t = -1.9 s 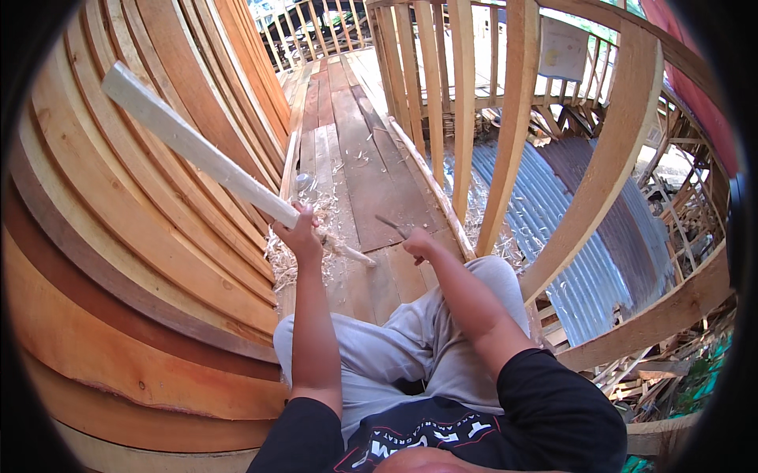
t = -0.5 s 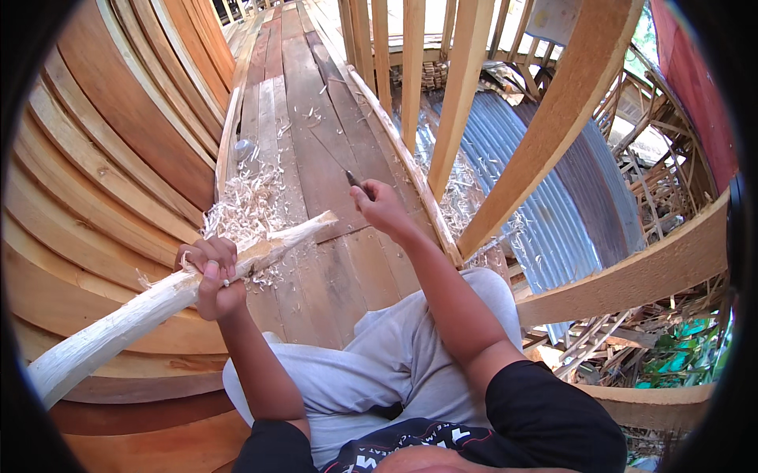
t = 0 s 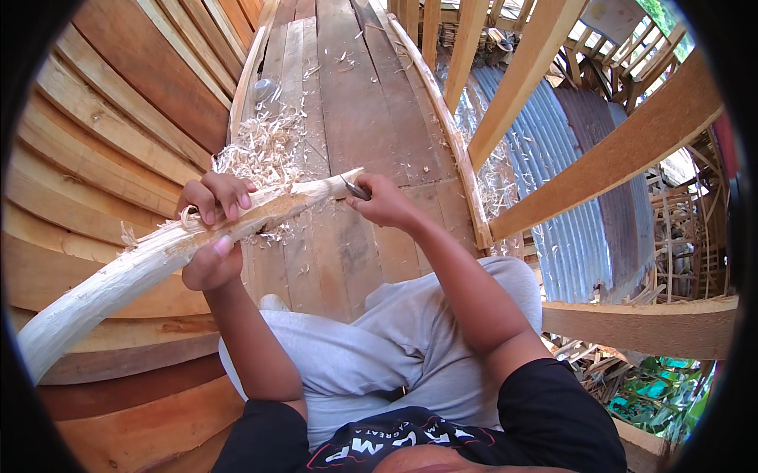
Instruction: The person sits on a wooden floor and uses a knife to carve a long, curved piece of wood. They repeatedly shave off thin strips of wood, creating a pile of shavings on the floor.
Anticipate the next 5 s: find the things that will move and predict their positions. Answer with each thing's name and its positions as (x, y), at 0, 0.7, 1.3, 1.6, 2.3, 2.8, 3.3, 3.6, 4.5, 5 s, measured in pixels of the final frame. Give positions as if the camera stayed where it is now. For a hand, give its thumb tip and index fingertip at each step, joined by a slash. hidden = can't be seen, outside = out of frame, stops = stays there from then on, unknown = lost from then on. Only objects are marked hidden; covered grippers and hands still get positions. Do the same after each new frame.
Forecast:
long pale wooden stick: (195, 231) (191, 233) (199, 216) (204, 214) (211, 210) (196, 214) (199, 211) (190, 218) stops
dark carving knife: (353, 188) (346, 178) (334, 198) (343, 197) (339, 196) (328, 197) (334, 197) (313, 203) (330, 194) (336, 193)
left hand: (222, 239)/(204, 218) (185, 226)/(181, 216) (209, 200)/(209, 205) (212, 200)/(209, 207) (216, 196)/(213, 202) (209, 198)/(206, 204) (201, 192)/(201, 200) (186, 199)/(186, 206) stops
right hand: (352, 200)/(359, 196) (350, 191)/(357, 187) (337, 212)/(346, 225) (355, 195)/(357, 217) (353, 190)/(355, 207) (345, 196)/(350, 209) (347, 192)/(350, 206) (341, 195)/(343, 212) (345, 193)/(349, 212) (348, 191)/(354, 211)

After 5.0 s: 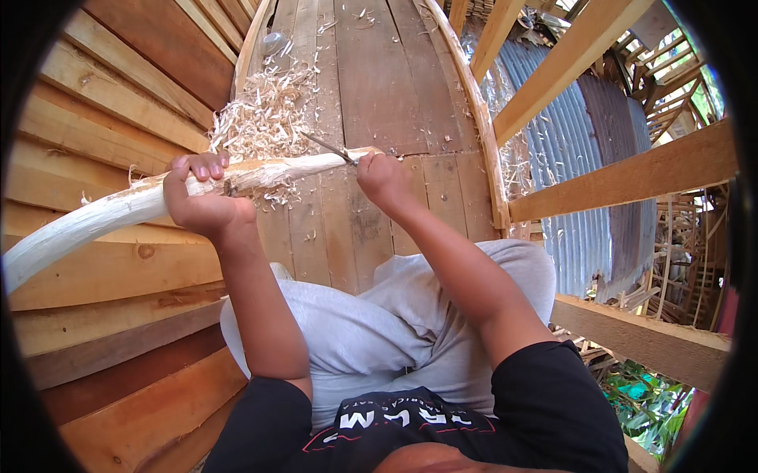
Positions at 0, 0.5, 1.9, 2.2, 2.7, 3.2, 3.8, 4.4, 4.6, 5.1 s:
dark carving knife: (348, 158) (354, 156) (373, 155) (352, 159) (363, 157) (351, 160) (355, 160) (387, 155) (377, 157) (349, 160)
right hand: (363, 157)/(366, 178) (375, 151)/(381, 167) (381, 156)/(383, 168) (371, 160)/(374, 174) (374, 157)/(379, 171) (382, 156)/(386, 170) (380, 160)/(382, 167) (398, 165)/(400, 169) (386, 163)/(387, 168) (359, 159)/(363, 175)

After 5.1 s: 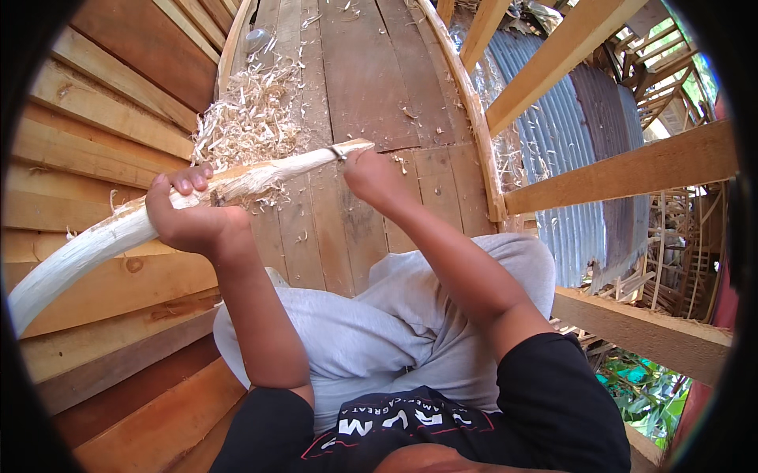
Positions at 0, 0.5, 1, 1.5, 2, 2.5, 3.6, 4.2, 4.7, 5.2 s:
dark carving knife: (339, 156) (323, 161) (351, 146) (373, 147) (339, 152) (336, 153) (323, 156) (351, 149) (318, 159) (322, 154)
left hand: (162, 180)/(169, 196) (162, 184)/(167, 199) (171, 176)/(178, 192) (181, 174)/(185, 185) (171, 180)/(179, 195) (169, 180)/(177, 194) (183, 180)/(181, 185) (188, 183)/(182, 183) (172, 209)/(171, 203) (178, 225)/(174, 215)
right hand: (349, 154)/(353, 171) (358, 151)/(359, 167) (367, 150)/(372, 167) (373, 153)/(376, 162) (358, 145)/(360, 160) (359, 148)/(363, 162) (360, 158)/(362, 166) (363, 154)/(366, 163) (346, 156)/(348, 170) (339, 154)/(345, 169)

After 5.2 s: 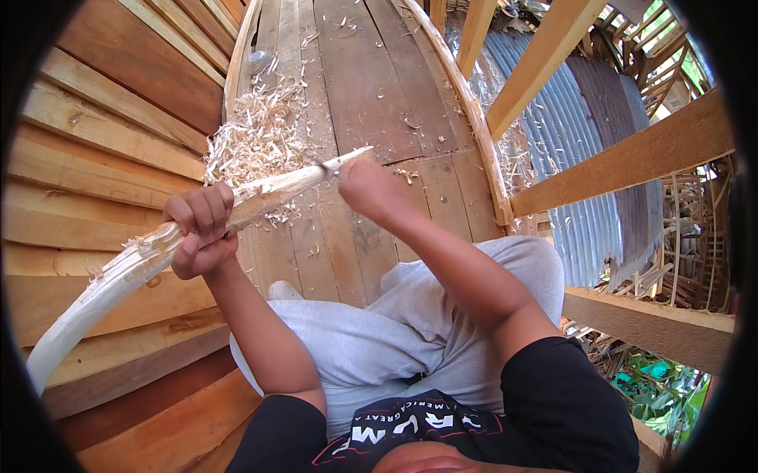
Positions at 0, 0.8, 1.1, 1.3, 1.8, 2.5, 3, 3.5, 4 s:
long pale wooden stick: (185, 231) (194, 238) (195, 239) (199, 229) (191, 239) (197, 231) (199, 243) (200, 242) (203, 237)
dark carving knife: (329, 170) (333, 169) (322, 175) (369, 162) (338, 167) (382, 161) (358, 161) (355, 164) (371, 163)
left hand: (192, 242)/(189, 233) (215, 251)/(204, 238) (217, 257)/(206, 243) (218, 252)/(207, 239) (217, 254)/(206, 242) (217, 251)/(207, 239) (226, 272)/(211, 252) stops
right hand: (346, 170)/(353, 184) (363, 167)/(366, 178) (359, 169)/(362, 179) (375, 162)/(379, 172) (371, 164)/(373, 173) (387, 162)/(388, 168) (381, 159)/(382, 166) stops

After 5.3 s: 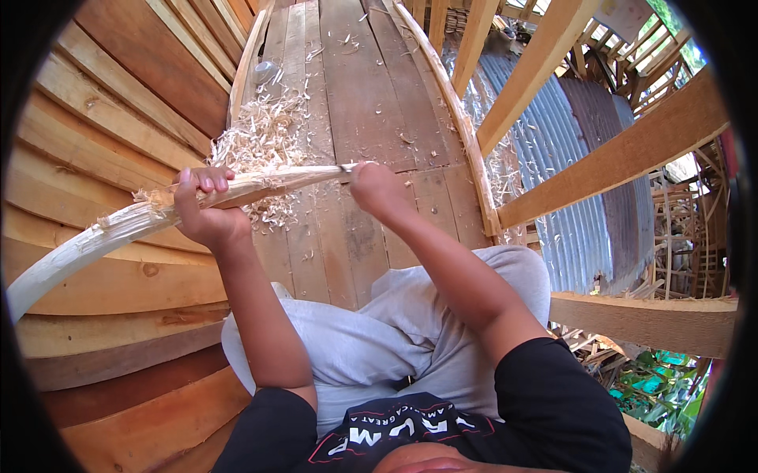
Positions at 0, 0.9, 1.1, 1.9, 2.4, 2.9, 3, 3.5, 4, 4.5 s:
long pale wooden stick: (191, 199) (195, 198) (199, 199) (200, 203) (198, 201) (177, 212) (165, 217) (138, 240) (132, 246) (133, 247)
dark carving knife: (346, 170) (361, 168) (370, 167) (377, 172) (385, 174) (389, 155) (404, 154) (421, 156) stops
left hand: (184, 174)/(194, 185) (193, 173)/(203, 183) (197, 176)/(207, 185) (201, 182)/(210, 190) (200, 179)/(207, 184) (172, 188)/(180, 194) (164, 192)/(171, 199) (130, 217)/(137, 222) stops
right hand: (359, 170)/(365, 184) (385, 169)/(388, 183) (386, 166)/(390, 181) (392, 172)/(397, 183) (400, 177)/(403, 179) (391, 156)/(399, 173) (404, 158)/(412, 168) (402, 181)/(410, 173) (392, 147)/(394, 146) (383, 114)/(391, 106)

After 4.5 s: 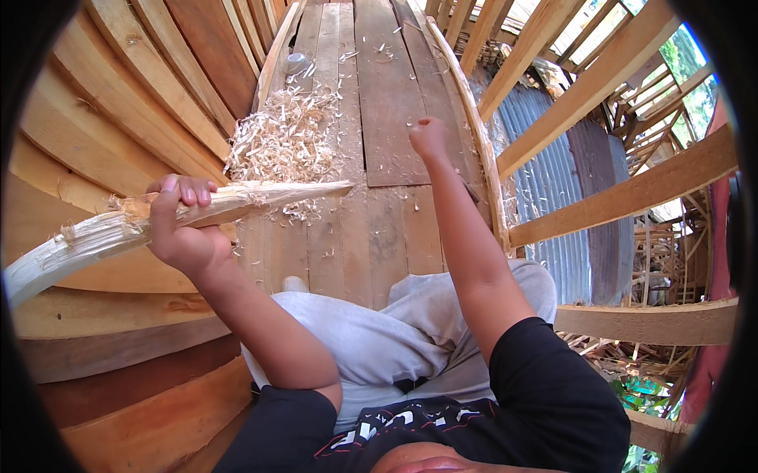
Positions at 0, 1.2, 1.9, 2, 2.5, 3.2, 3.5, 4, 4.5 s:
long pale wooden stick: (166, 214) (166, 212) (168, 208) (168, 208) (154, 223) (145, 232) (142, 238) (125, 287) (139, 248)
dark carving knife: (454, 174) (454, 174) (454, 174) (454, 174) (454, 174) (458, 184) (389, 201) (368, 226) (380, 215)
left hand: (165, 181)/(173, 188) (166, 180)/(174, 188) (167, 178)/(175, 181) (168, 178)/(176, 181) (151, 196)/(158, 196) (141, 198)/(150, 201) (136, 203)/(146, 210) (112, 263)/(125, 261) (135, 199)/(143, 210)
right hand: (413, 128)/(419, 122) (390, 133)/(381, 122) (426, 208)/(414, 202) (425, 199)/(419, 196) (382, 185)/(374, 173) (454, 191)/(455, 192) (389, 215)/(391, 215) (364, 237)/(369, 232) (395, 225)/(393, 217)

